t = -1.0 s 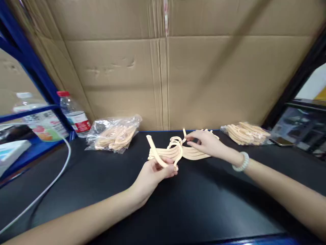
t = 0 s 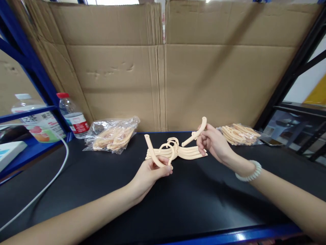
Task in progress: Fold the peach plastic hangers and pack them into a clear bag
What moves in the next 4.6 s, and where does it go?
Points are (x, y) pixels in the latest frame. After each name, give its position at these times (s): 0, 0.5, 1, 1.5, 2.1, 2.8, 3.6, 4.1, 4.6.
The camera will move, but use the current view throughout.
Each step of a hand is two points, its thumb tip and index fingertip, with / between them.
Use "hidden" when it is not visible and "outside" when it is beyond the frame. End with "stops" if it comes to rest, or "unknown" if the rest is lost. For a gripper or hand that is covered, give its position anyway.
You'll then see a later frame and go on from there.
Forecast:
peach hanger half with hook: (160, 163) (161, 163) (160, 164) (160, 166) (161, 165) (160, 165) (162, 164) (161, 162) (160, 147)
curved peach hanger arm: (197, 133) (198, 149) (190, 148) (179, 146) (190, 153) (189, 155) (188, 158) (194, 155) (189, 149)
left hand: (174, 169)/(170, 165) (174, 167)/(170, 164) (174, 170)/(170, 166) (176, 171)/(171, 168) (180, 175)/(176, 173) (179, 176)/(176, 175) (178, 172)/(173, 171) (176, 166)/(170, 165) (152, 149)/(152, 144)
right hand: (200, 132)/(200, 132) (201, 148)/(196, 146) (188, 159)/(189, 139) (188, 155)/(183, 159) (181, 169)/(178, 165) (180, 173)/(177, 171) (178, 176)/(178, 175) (185, 164)/(187, 162) (200, 148)/(202, 147)

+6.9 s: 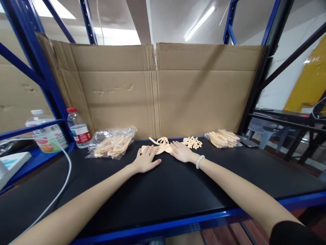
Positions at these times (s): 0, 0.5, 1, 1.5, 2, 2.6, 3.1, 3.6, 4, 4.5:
left hand: (162, 159)/(158, 148) (162, 160)/(159, 148) (162, 160)/(159, 148) (162, 160)/(160, 149) (156, 158)/(160, 150) (153, 170)/(160, 168) (153, 170)/(161, 165) (154, 169)/(161, 164) (153, 169)/(160, 163) (149, 160)/(153, 155)
right hand: (170, 152)/(171, 144) (170, 153)/(171, 144) (170, 154)/(170, 145) (170, 154)/(172, 144) (171, 151)/(172, 144) (175, 160)/(171, 162) (180, 168)/(171, 165) (182, 169)/(173, 166) (184, 164)/(178, 164) (195, 144)/(191, 141)

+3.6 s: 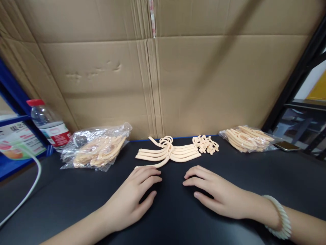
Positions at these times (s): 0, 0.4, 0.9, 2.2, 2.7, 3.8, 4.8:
curved peach hanger arm: (185, 159) (185, 159) (185, 159) (185, 161) (190, 171) (188, 164) (187, 167)
notched peach hanger end piece: hidden hidden hidden (214, 139) (210, 145) (216, 150) (213, 152)
left hand: (153, 191)/(164, 183) (153, 190)/(163, 180) (147, 174)/(152, 167) (144, 171)/(155, 171) (146, 171)/(156, 165) (147, 171)/(153, 172) (146, 171)/(153, 172)
right hand: (197, 194)/(183, 188) (201, 185)/(190, 184) (212, 149)/(206, 143) (216, 141)/(210, 138) (215, 146)/(208, 147) (210, 157)/(212, 158) (207, 164)/(207, 164)

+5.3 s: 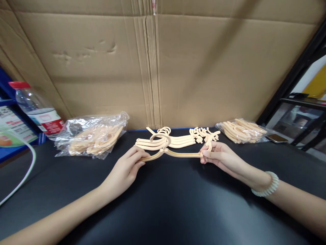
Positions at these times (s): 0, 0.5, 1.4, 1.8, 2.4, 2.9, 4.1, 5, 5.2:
peach hanger half with hook: (156, 155) (155, 153) (149, 173) (151, 175) (151, 168) (151, 169) (150, 172) stops
curved peach hanger arm: (183, 154) (183, 152) (182, 171) (184, 173) (184, 166) (184, 167) (185, 171) stops
notched peach hanger end piece: (209, 144) (213, 141) (210, 159) (213, 167) (212, 163) stops
left hand: (143, 159)/(150, 160) (144, 159)/(152, 158) (132, 165)/(136, 172) (134, 170)/(136, 175) (136, 166)/(136, 171) (135, 166)/(136, 172) (141, 156)/(149, 147) (135, 149)/(141, 143) (137, 148)/(141, 144)
right hand: (201, 153)/(203, 153) (201, 150)/(203, 151) (211, 156)/(209, 154) (214, 166)/(218, 165) (212, 163)/(218, 162) (213, 162)/(221, 161) (199, 157)/(190, 147) (209, 136)/(206, 141) (212, 135)/(209, 136)

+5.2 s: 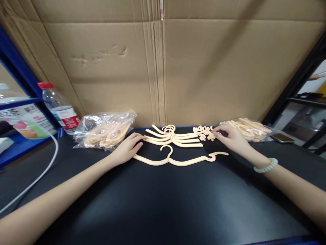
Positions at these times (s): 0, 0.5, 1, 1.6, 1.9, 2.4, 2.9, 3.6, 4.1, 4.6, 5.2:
peach plastic hanger: (172, 141) (173, 140) (173, 137) (173, 132) (169, 131) (170, 133) (170, 135) (170, 135) (172, 130) (169, 134) (169, 165)
notched peach hanger end piece: hidden (215, 131) (216, 132) (217, 126) (219, 122) (215, 133) (210, 137) (211, 135) (216, 132) (217, 133) (217, 160)
left hand: (144, 142)/(147, 139) (147, 143)/(148, 142) (146, 141)/(144, 141) (144, 143)/(139, 142) (143, 143)/(136, 143) (145, 145)/(137, 145) (145, 145)/(137, 145) (145, 145)/(137, 146) (149, 148)/(144, 147) (144, 150)/(141, 151) (142, 160)/(139, 167)
right hand: (214, 132)/(212, 134) (224, 138)/(216, 135) (220, 137)/(218, 138) (224, 127)/(225, 129) (213, 131)/(216, 135) (208, 140)/(209, 142) (206, 143)/(209, 146) (205, 145)/(208, 145) (207, 140)/(210, 140) (213, 134)/(210, 134) (217, 158)/(218, 157)

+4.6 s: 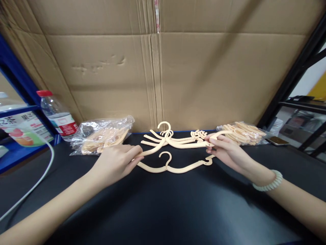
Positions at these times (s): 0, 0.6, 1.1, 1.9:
peach plastic hanger: (167, 140) (168, 172) (171, 169) (171, 168)
notched peach hanger end piece: (213, 138) (215, 165) (214, 162) (212, 159)
left hand: (142, 156)/(140, 157) (140, 167)/(137, 174) (141, 166)/(142, 171) (158, 179)/(161, 165)
right hand: (209, 139)/(207, 139) (215, 162)/(216, 162) (213, 159)/(214, 158) (201, 162)/(197, 157)

